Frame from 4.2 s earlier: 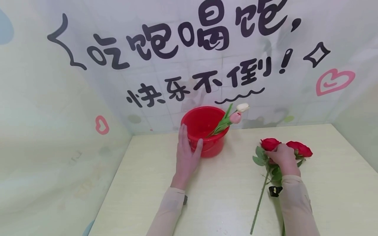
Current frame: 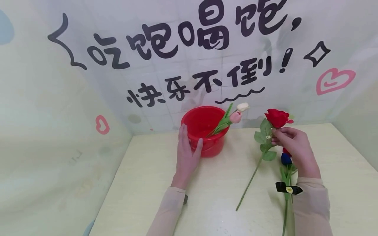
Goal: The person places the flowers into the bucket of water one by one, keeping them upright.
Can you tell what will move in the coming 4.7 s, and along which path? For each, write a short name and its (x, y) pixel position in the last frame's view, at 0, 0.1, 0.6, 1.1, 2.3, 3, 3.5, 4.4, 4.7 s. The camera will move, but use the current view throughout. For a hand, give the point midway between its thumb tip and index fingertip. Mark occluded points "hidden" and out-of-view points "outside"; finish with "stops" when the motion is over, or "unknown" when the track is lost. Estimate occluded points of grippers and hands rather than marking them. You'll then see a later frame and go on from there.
red rose with leafy stem: (262, 156) (262, 155) (261, 147) (263, 140) (265, 125) (266, 124) (267, 120) (259, 120) (248, 125)
right hand: (268, 130) (268, 129) (273, 124) (282, 117) (297, 113) (300, 113) (299, 114) (288, 115) (275, 116)

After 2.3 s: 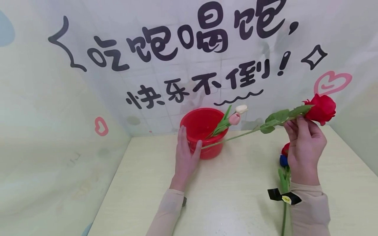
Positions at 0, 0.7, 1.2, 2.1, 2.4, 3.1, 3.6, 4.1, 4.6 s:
red rose with leafy stem: (263, 127) (264, 125) (265, 122) (257, 122) (247, 127) (237, 130) (233, 129) (229, 130) (231, 128)
right hand: (295, 115) (297, 115) (296, 116) (285, 117) (273, 118) (256, 121) (250, 121) (243, 124) (247, 122)

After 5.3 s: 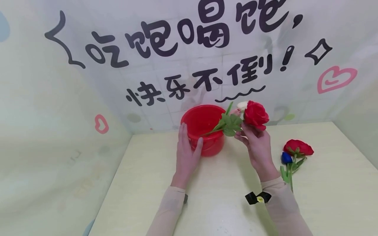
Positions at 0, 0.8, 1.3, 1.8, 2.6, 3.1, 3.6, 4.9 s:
right hand: (239, 121) (242, 127) (243, 138) (254, 140) (276, 157) (281, 164) (282, 167) (280, 162)

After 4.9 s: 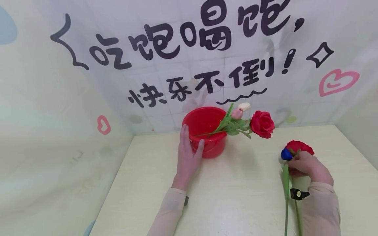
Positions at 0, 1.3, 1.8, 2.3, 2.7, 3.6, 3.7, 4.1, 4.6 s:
blue tulip: (286, 183) (284, 152) (283, 147) (277, 140) (266, 134) (256, 127) (254, 126) (247, 126) (239, 127)
right hand: (282, 165) (296, 129) (303, 124) (300, 119) (298, 115) (291, 117) (291, 117) (280, 118) (266, 122)

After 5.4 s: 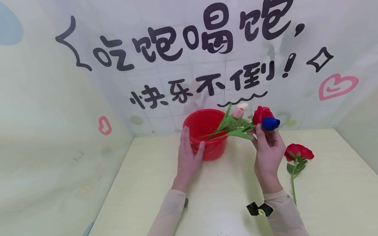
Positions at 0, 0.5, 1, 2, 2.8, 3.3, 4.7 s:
blue tulip: (233, 133) (230, 134) (228, 134) (223, 133) (220, 134) stops
right hand: (253, 124) (248, 126) (245, 127) (236, 132) (231, 133) (235, 136) (288, 159)

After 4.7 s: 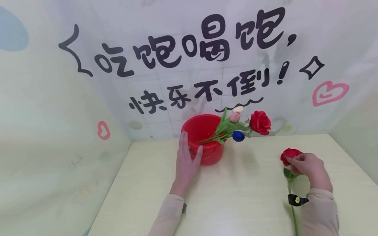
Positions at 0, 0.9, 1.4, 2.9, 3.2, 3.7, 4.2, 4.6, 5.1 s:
red rose with wide bloom: (289, 184) (288, 184) hidden (284, 174) (287, 172) (286, 167) (298, 142) (305, 138) (302, 133)

